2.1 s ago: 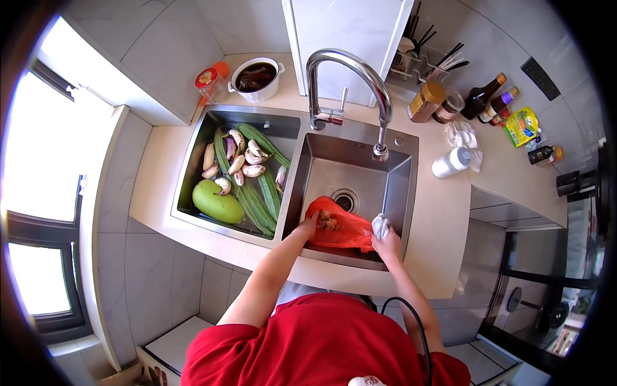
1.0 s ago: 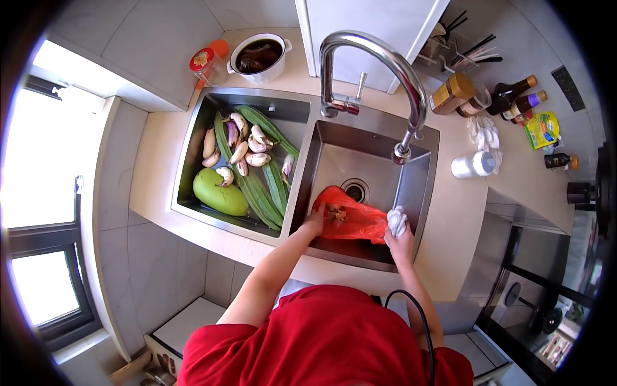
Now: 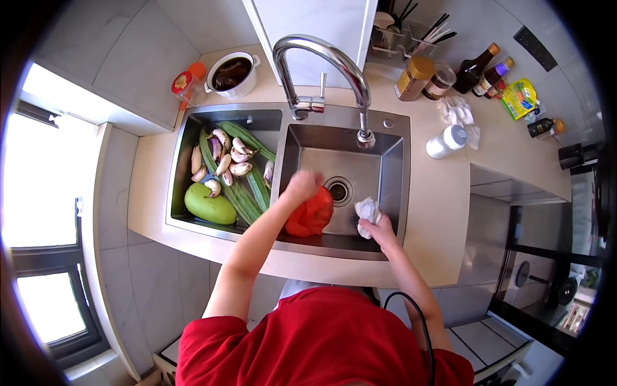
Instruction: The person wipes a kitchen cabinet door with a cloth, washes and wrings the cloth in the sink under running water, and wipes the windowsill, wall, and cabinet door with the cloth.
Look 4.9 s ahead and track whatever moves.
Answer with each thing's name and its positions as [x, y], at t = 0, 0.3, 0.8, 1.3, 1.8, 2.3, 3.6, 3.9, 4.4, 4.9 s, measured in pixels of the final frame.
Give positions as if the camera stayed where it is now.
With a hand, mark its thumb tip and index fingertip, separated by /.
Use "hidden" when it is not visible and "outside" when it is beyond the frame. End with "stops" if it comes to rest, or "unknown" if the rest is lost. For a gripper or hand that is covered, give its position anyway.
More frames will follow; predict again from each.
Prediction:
white cloth: [367, 215] [386, 192] [374, 161] [361, 159] [356, 165] [344, 192] hidden [337, 196] [295, 244] [253, 288]
left hand: [318, 186]/[317, 182] [332, 85]/[318, 73] [334, 104]/[336, 97] [350, 107]/[347, 93] [352, 133]/[348, 130] [340, 159]/[347, 163] [338, 184]/[338, 190] [336, 194]/[327, 191] [266, 243]/[272, 233] [209, 285]/[211, 281]
right hand: [360, 222]/[363, 213] [378, 198]/[383, 186] [374, 160]/[370, 155] [372, 148]/[360, 144] [362, 149]/[356, 149] [343, 176]/[341, 174] [339, 212]/[342, 208] [335, 215]/[337, 191] [312, 233]/[302, 228] [286, 273]/[283, 262]

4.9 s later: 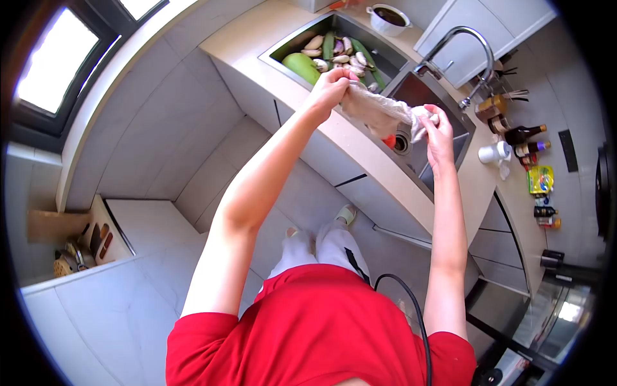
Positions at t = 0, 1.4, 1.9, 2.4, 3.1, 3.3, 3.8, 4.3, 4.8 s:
white cloth: [384, 113] [228, 61] [265, 88] [208, 152] [168, 168] [161, 160] [222, 124] [266, 108] [252, 111]
left hand: [347, 83]/[357, 80] [216, 142]/[218, 141] [257, 92]/[251, 88] [204, 143]/[206, 146] [157, 177]/[159, 173] [145, 161]/[151, 160] [215, 83]/[231, 87] [238, 72]/[255, 77] [240, 82]/[248, 85]
right hand: [424, 116]/[425, 108] [237, 65]/[230, 60] [266, 96]/[257, 86] [223, 142]/[216, 138] [178, 157]/[178, 159] [174, 135]/[169, 142] [209, 133]/[209, 119] [256, 102]/[257, 96] [243, 99]/[246, 90]

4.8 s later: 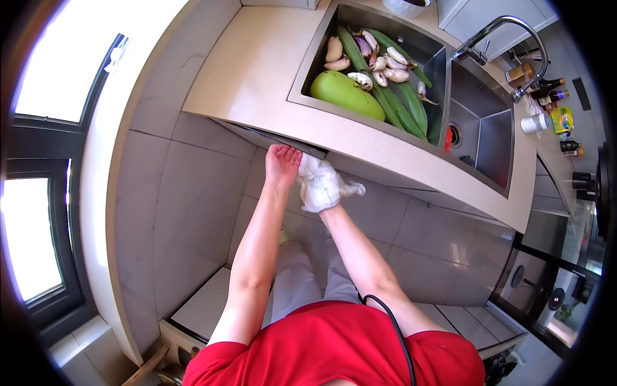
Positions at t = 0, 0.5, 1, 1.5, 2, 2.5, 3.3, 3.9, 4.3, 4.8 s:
white cloth: [322, 183] [254, 262] [212, 255] [190, 167] [181, 228] [186, 258] [244, 207] [389, 203] [308, 183] [286, 145]
black-framed white cabinet door: [272, 142] [234, 174] [215, 177] [203, 197] [207, 177] stops
left hand: [278, 143]/[289, 144] [236, 211]/[234, 211] [197, 223]/[195, 219] [181, 228]/[176, 219] [162, 233]/[175, 222] [152, 242]/[162, 232] [203, 196]/[227, 186] [371, 184]/[378, 172] [240, 142]/[284, 131] [195, 129]/[242, 104]
right hand: [301, 170]/[298, 155] [243, 252]/[242, 255] [214, 261]/[213, 258] [193, 166]/[183, 161] [179, 234]/[171, 221] [180, 265]/[174, 259] [269, 183]/[255, 183] [442, 183]/[424, 176] [393, 147]/[370, 131] [379, 77]/[326, 78]

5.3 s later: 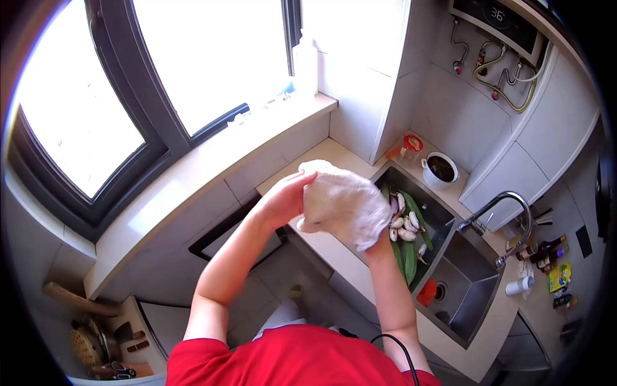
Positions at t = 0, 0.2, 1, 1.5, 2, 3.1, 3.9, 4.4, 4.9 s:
white cloth: [343, 205] [335, 140] [306, 52] [311, 47] [311, 47] [297, 117] [251, 255] [264, 253] [260, 248]
left hand: [313, 171]/[328, 170] [302, 107]/[310, 106] [288, 42]/[282, 41] [294, 40]/[305, 28] [299, 36]/[305, 30] [286, 110]/[286, 103] [227, 252]/[230, 248] [248, 255]/[250, 253] [242, 254]/[239, 248]
right hand: [356, 202]/[347, 183] [363, 129]/[347, 120] [325, 35]/[313, 36] [326, 32]/[313, 32] [325, 30]/[310, 30] [298, 102]/[283, 99] [267, 248]/[260, 245] [267, 249]/[265, 243] [263, 243]/[258, 237]

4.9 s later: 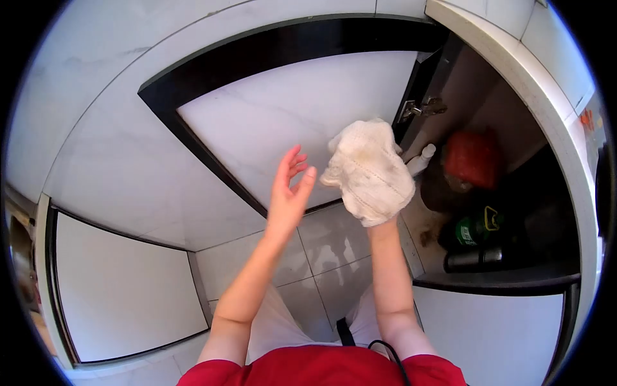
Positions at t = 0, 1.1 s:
white cloth: [369, 171] [354, 100]
left hand: [307, 168]/[302, 152] [184, 118]/[193, 83]
right hand: [393, 156]/[372, 138] [322, 106]/[327, 82]

